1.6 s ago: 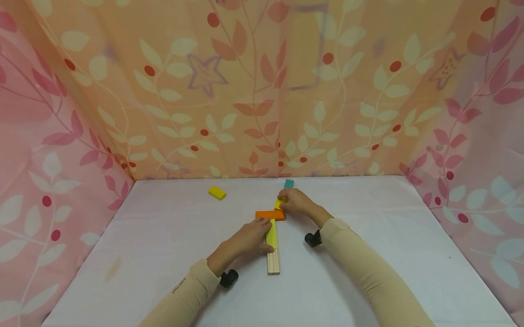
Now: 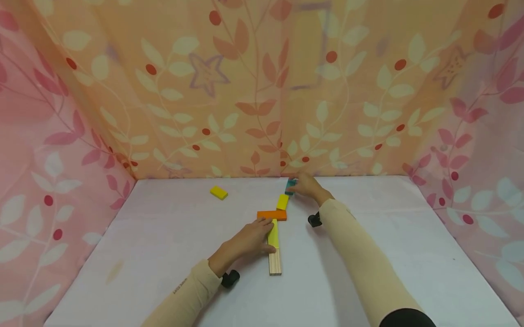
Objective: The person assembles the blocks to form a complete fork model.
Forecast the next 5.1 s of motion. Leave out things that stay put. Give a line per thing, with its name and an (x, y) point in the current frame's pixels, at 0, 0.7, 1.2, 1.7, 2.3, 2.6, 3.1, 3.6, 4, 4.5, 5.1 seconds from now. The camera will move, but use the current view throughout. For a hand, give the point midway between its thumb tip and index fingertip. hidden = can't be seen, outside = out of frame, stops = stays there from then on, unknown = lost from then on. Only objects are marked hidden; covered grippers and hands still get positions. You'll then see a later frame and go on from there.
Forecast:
teal rectangular block: (291, 187) (290, 187) (291, 188) (290, 187) (289, 182) (290, 178) (293, 177) (290, 179) (286, 184) (277, 191) (272, 199)
right hand: (286, 186) (286, 188) (286, 188) (287, 187) (285, 182) (287, 179) (289, 176) (286, 180) (281, 184) (273, 192) (267, 201)

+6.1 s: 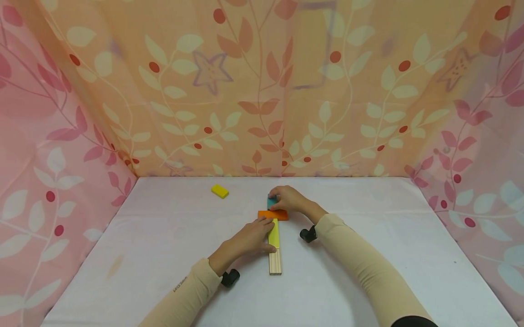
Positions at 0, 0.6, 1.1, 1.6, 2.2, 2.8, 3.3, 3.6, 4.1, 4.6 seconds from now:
right hand: (267, 205) (268, 205) (268, 205) (268, 206) (277, 205) (276, 221) (274, 230) stops

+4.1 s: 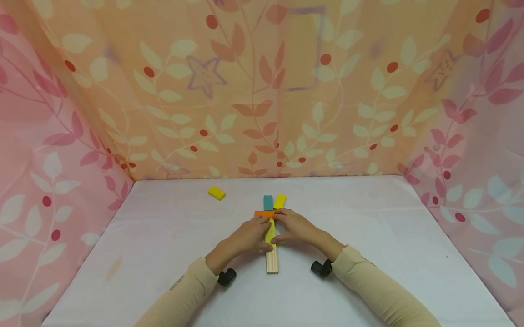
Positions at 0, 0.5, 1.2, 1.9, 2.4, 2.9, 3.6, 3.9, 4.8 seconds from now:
left hand: (271, 238) (249, 215) (219, 191) (216, 192) (216, 193) (216, 194) (215, 193) (212, 197) (224, 192)

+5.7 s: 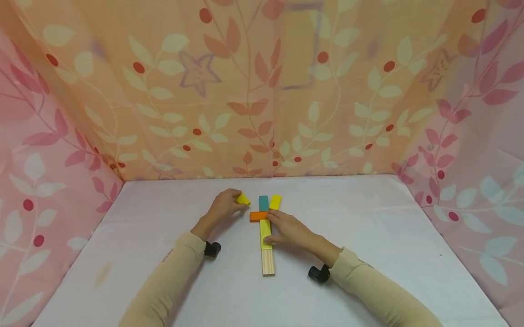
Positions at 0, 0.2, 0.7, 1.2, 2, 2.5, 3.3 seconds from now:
short yellow block: (242, 199) (244, 201) (248, 201) (250, 202) stops

